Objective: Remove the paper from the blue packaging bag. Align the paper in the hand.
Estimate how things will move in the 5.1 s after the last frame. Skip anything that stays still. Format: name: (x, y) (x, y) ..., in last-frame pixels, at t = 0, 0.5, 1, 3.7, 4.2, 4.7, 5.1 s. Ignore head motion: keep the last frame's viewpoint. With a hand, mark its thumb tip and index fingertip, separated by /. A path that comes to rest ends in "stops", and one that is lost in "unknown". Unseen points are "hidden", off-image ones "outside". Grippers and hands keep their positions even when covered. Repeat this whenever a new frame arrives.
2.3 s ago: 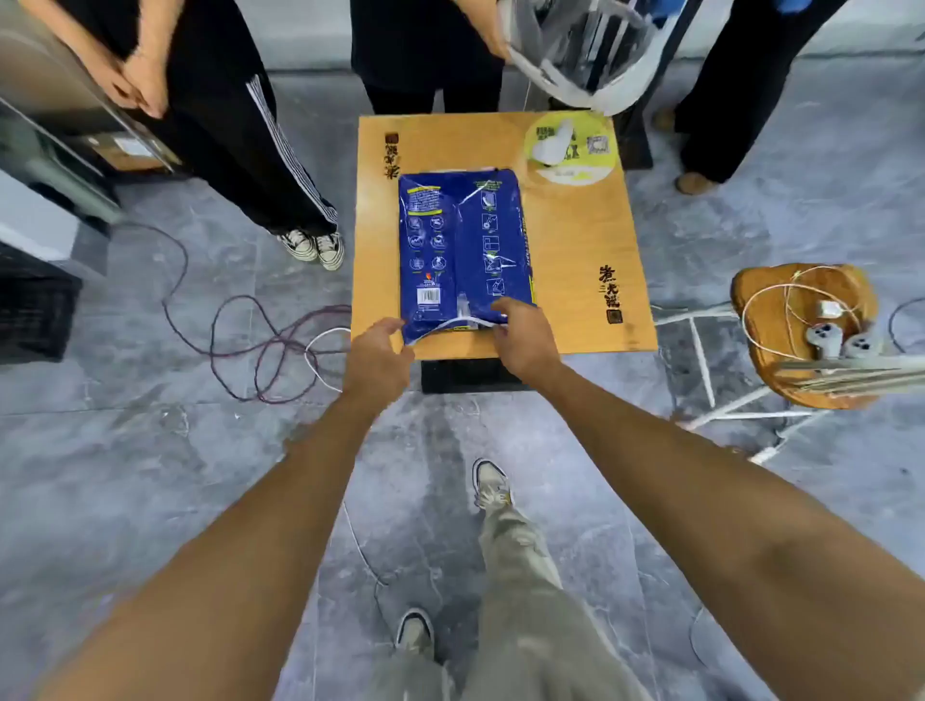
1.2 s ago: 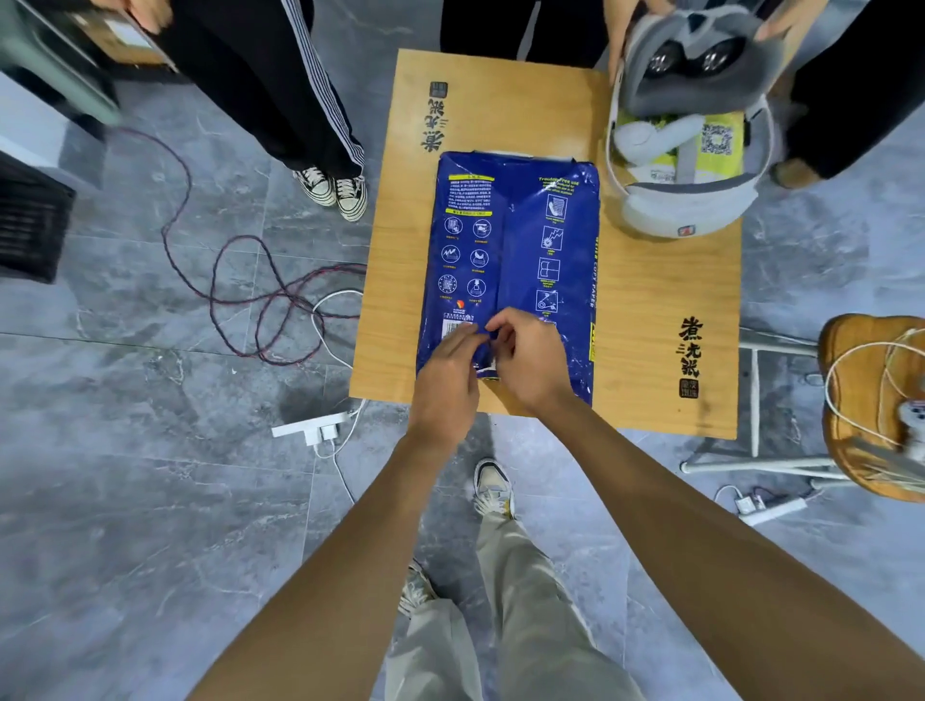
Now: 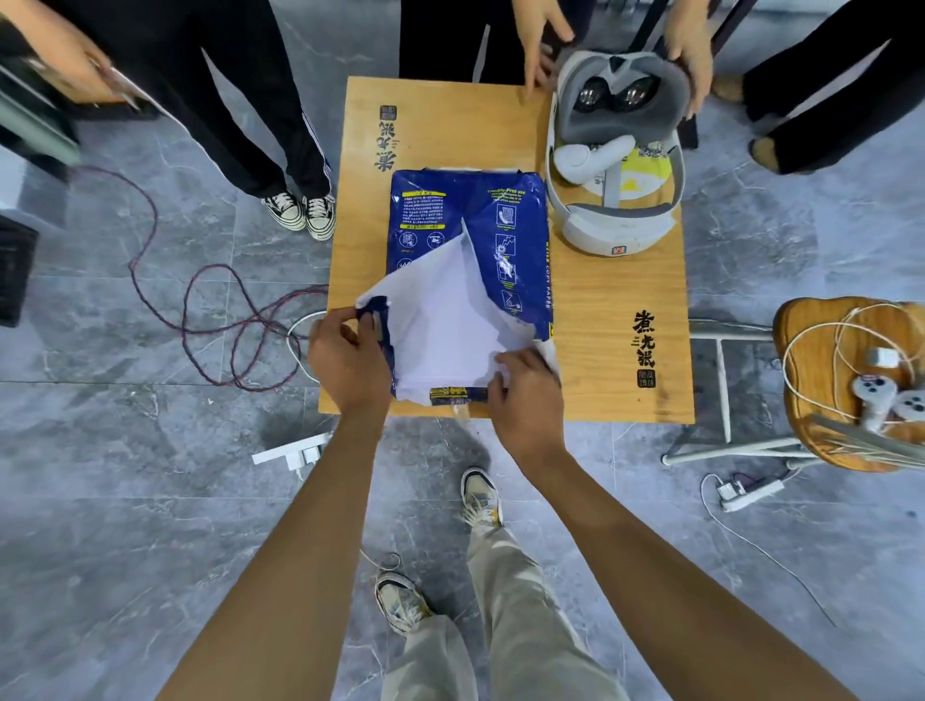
stack of white paper: (455, 335) (455, 335) (467, 330) (469, 477) outside outside hidden
left hand: (359, 318)/(359, 316) (406, 385)/(408, 369) (402, 369)/(391, 370) (434, 511)/(428, 475) unknown
right hand: (505, 377)/(500, 362) (512, 364)/(535, 356) (529, 355)/(530, 354) (523, 464)/(518, 465) unknown

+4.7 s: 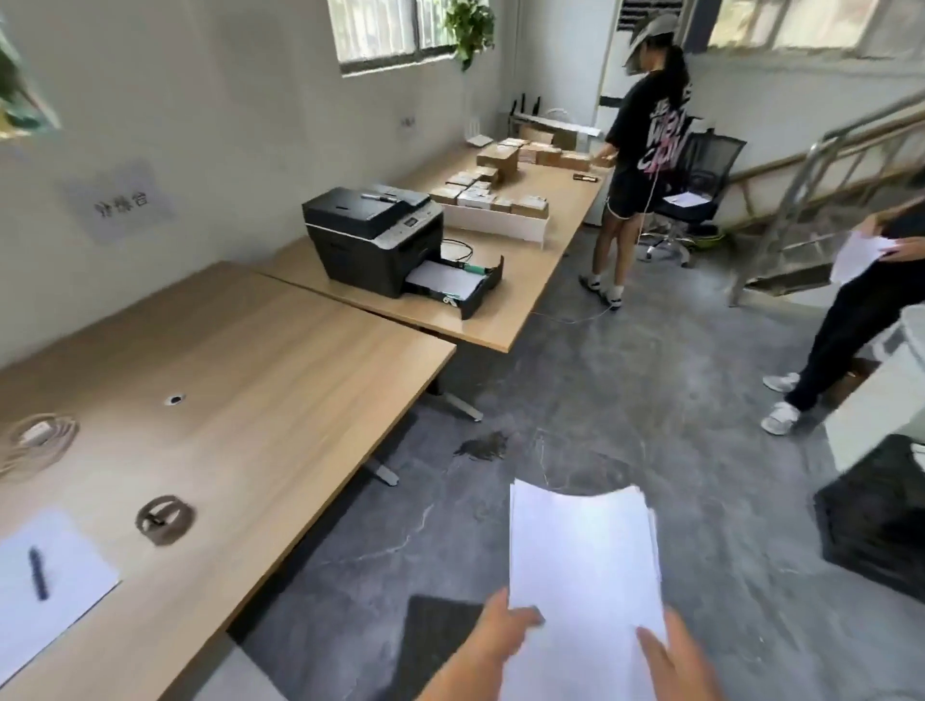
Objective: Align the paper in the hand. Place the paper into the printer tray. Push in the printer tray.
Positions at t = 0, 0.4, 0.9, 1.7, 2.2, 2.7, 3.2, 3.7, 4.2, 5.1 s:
stack of white paper: (571, 555) (473, 318) (413, 278) (364, 286) (358, 324) (380, 342) (477, 321) (462, 252) (448, 265) (447, 255)

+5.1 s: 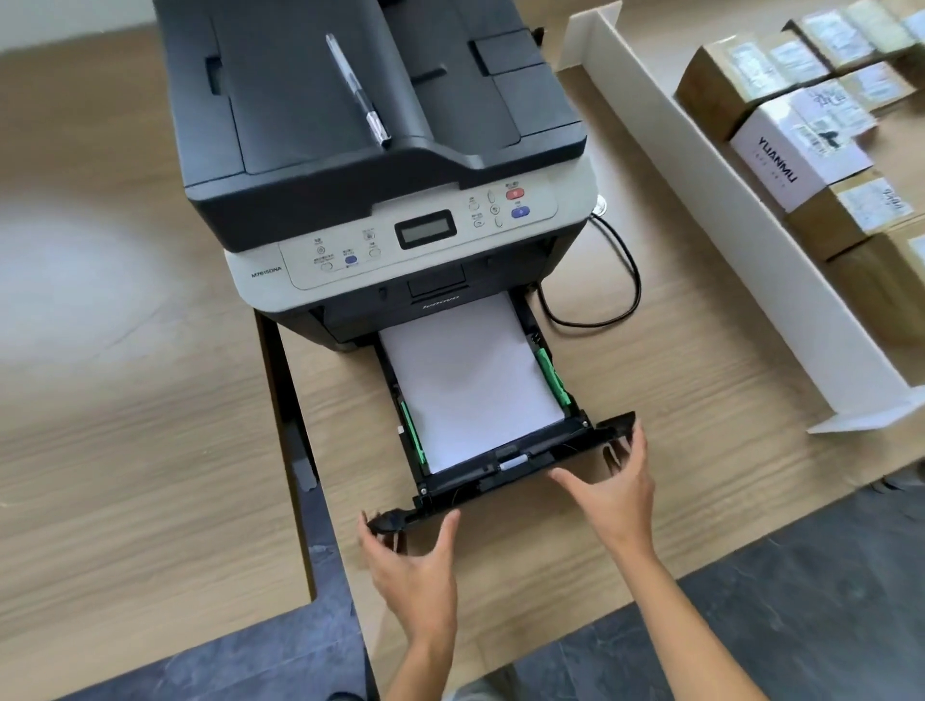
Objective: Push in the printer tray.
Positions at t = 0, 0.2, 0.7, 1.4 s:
left hand: (465, 511)/(364, 510) (458, 499)/(351, 489) (447, 455)/(438, 440) (470, 500)/(355, 498)
right hand: (549, 472)/(638, 420) (568, 464)/(636, 415) (529, 412)/(552, 388) (572, 462)/(637, 405)

